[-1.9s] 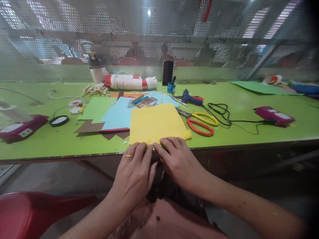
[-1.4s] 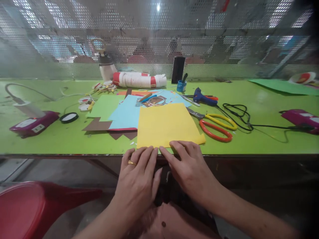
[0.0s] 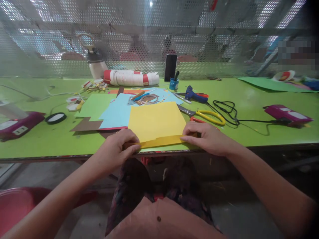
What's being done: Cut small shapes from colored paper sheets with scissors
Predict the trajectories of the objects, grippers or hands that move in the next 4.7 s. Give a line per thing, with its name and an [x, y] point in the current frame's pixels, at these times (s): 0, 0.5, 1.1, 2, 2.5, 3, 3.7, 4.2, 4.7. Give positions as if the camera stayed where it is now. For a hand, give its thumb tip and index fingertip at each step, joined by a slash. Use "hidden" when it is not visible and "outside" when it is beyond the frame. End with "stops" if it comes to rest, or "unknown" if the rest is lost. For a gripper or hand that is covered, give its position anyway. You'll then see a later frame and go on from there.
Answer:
left hand: [140, 144]/[138, 148] [139, 140]/[139, 138] [138, 141]/[136, 131] [134, 141]/[142, 134] [147, 156]/[152, 150] [158, 163]/[156, 144] [157, 163]/[156, 143] [146, 165]/[142, 144] [135, 164]/[132, 146]
right hand: [182, 137]/[185, 141] [179, 135]/[182, 137] [177, 135]/[182, 137] [179, 134]/[182, 135] [181, 132]/[179, 130] [163, 155]/[162, 141] [168, 165]/[168, 142] [185, 161]/[188, 140] [188, 159]/[188, 140]

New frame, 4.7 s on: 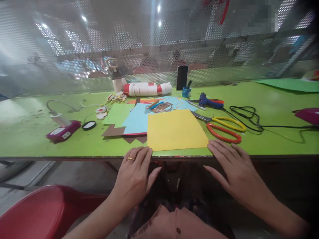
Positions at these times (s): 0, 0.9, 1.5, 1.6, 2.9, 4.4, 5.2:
left hand: [156, 167]/[153, 150] [147, 154]/[151, 158] [152, 145]/[150, 151] [152, 145]/[150, 151] [154, 143]/[150, 148] [152, 144]/[149, 149] [174, 169]/[174, 152]
right hand: [208, 165]/[207, 146] [179, 153]/[178, 156] [176, 143]/[177, 150] [176, 143]/[177, 149] [176, 143]/[173, 148] stops

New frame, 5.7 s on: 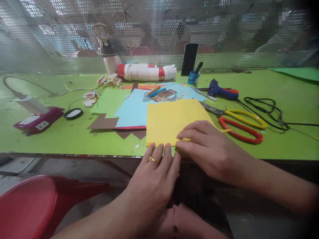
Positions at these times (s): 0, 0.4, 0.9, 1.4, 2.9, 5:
yellow paper sheet: [178, 121] [180, 121] [178, 122] [180, 123] [180, 124] [179, 138]
large scissors with red and yellow handles: [230, 119] [230, 119] [230, 119] [230, 119] [230, 119] [232, 228]
left hand: [173, 176]/[179, 155] [171, 175]/[177, 161] [172, 176]/[177, 163] [167, 172]/[178, 157] [159, 172]/[158, 151] [149, 174]/[160, 173]
right hand: [185, 151]/[177, 148] [182, 166]/[175, 147] [190, 174]/[185, 144] [211, 169]/[212, 141] [218, 164]/[220, 142] outside/[218, 224]

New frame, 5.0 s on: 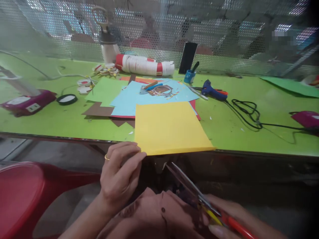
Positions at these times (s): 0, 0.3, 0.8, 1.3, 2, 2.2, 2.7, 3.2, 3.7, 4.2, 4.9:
yellow paper sheet: [169, 127] [170, 129] [173, 130] [173, 129] [180, 125] [181, 125] [179, 126] [176, 126] stops
large scissors with red and yellow handles: [205, 202] [190, 202] [192, 206] [192, 206] [197, 205] [198, 205] [197, 204] [196, 204] [196, 205] [195, 204] [193, 202]
left hand: [140, 157]/[150, 155] [141, 162]/[149, 162] [141, 167]/[142, 160] [155, 161]/[154, 164] [167, 158]/[168, 160] [168, 157]/[169, 158] [168, 157]/[169, 158] [168, 157]/[169, 157] [169, 158]/[169, 157] [168, 157]/[168, 159] [166, 156]/[167, 155]
right hand: [211, 229]/[195, 201] [186, 219]/[173, 196] [182, 218]/[174, 199] [183, 218]/[175, 197] [198, 220]/[178, 193] [198, 218]/[179, 195] [193, 218]/[180, 193] [191, 217]/[180, 194] [190, 214]/[179, 194] [190, 214]/[179, 196] [192, 218]/[179, 197]

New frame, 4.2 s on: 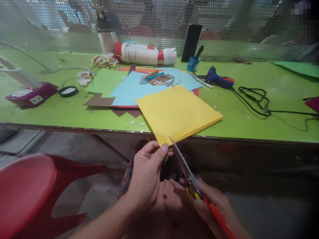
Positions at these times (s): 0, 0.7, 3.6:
yellow paper sheet: [175, 113] [176, 113] [156, 114]
left hand: [170, 145]/[169, 147] [167, 143]/[168, 143] [137, 141]/[140, 143]

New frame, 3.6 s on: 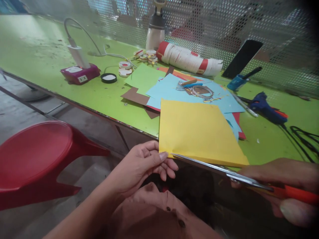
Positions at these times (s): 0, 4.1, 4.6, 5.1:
yellow paper sheet: [198, 132] [199, 125] [204, 130] [204, 130]
large scissors with red and yellow handles: hidden hidden [237, 142] [304, 115]
small folded yellow paper strip: hidden [170, 157] [151, 141] [245, 108]
left hand: [169, 154]/[171, 156] [175, 157]/[178, 142] [153, 141]/[150, 142] [254, 108]/[235, 115]

